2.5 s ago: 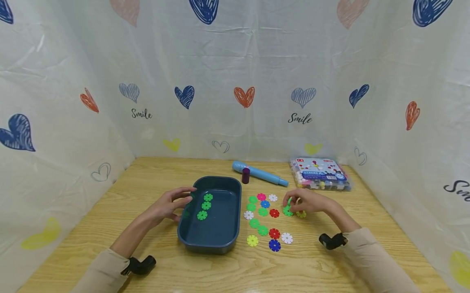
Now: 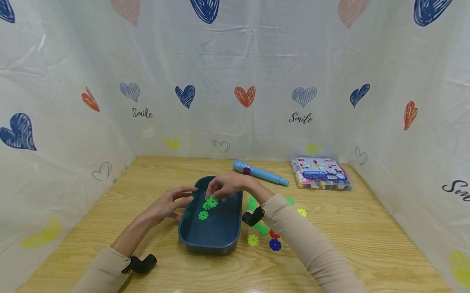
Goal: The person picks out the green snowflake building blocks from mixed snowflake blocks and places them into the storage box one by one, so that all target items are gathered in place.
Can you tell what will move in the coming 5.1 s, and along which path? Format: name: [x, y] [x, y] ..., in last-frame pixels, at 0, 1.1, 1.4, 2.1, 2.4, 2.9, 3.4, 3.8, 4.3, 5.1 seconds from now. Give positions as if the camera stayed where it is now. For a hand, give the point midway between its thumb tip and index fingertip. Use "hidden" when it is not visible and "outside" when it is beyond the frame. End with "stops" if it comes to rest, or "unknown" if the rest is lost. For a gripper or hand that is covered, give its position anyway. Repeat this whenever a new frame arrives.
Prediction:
green snowflake block: [212, 202] [202, 222] stops
right hand: [207, 199] [195, 220] [195, 219] [231, 195] [260, 197] [289, 200] [288, 203] [288, 203] [289, 204] [280, 195]

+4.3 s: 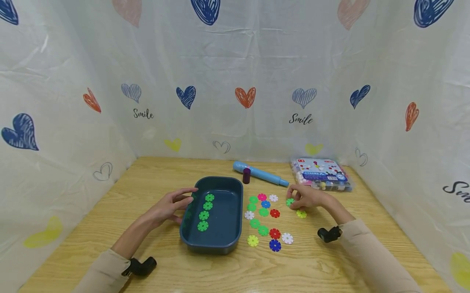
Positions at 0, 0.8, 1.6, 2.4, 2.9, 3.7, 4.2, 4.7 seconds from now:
green snowflake block: [290, 202] [282, 197] [247, 189] [216, 202] [205, 218] [201, 234] [201, 238] [201, 238]
right hand: [289, 204] [280, 196] [243, 187] [210, 200] [199, 216] [195, 232] [195, 230] [215, 207]

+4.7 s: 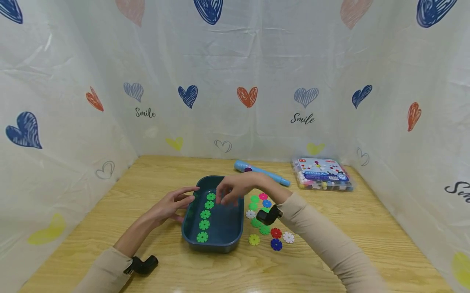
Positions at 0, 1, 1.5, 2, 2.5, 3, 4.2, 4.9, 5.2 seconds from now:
green snowflake block: [265, 230] [265, 230] [265, 230] [264, 229] [267, 224] [269, 217] [246, 189] [231, 187] [228, 189]
right hand: [217, 206] [265, 216] [262, 232] [261, 235] [264, 230] [267, 218] [243, 187] [228, 185] [225, 187]

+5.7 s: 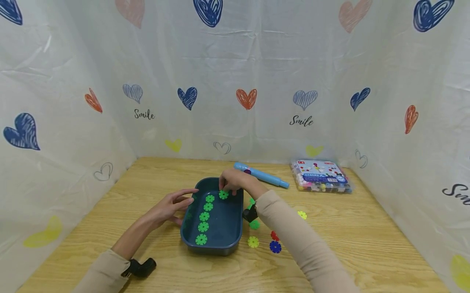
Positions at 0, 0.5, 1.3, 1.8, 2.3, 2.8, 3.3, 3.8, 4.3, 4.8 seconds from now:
right hand: [220, 192] [219, 193] [223, 187] [246, 189] [259, 206] [262, 215] stops

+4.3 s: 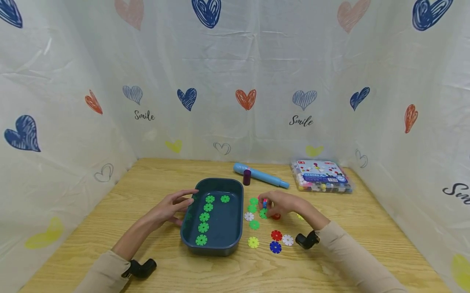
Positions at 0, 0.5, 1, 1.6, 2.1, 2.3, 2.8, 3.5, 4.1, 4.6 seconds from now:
green snowflake block: [264, 214] [264, 214] [264, 210] [256, 201] [240, 194] [236, 193] [227, 196] [221, 205] stops
right hand: [262, 215] [262, 213] [261, 208] [254, 199] [237, 193] [232, 191] [223, 195] [216, 204] [219, 204] [221, 192]

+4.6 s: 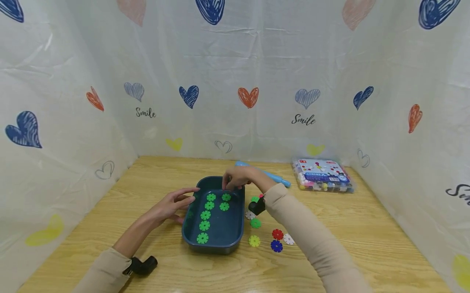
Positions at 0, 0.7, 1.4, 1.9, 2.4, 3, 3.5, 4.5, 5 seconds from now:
green snowflake block: [254, 207] [254, 207] [254, 207] [254, 207] [255, 208] [257, 209] [260, 208] [257, 197] [247, 189]
right hand: [223, 190] [254, 199] [251, 210] [252, 211] [254, 211] [256, 211] [259, 209] [255, 194] [245, 186]

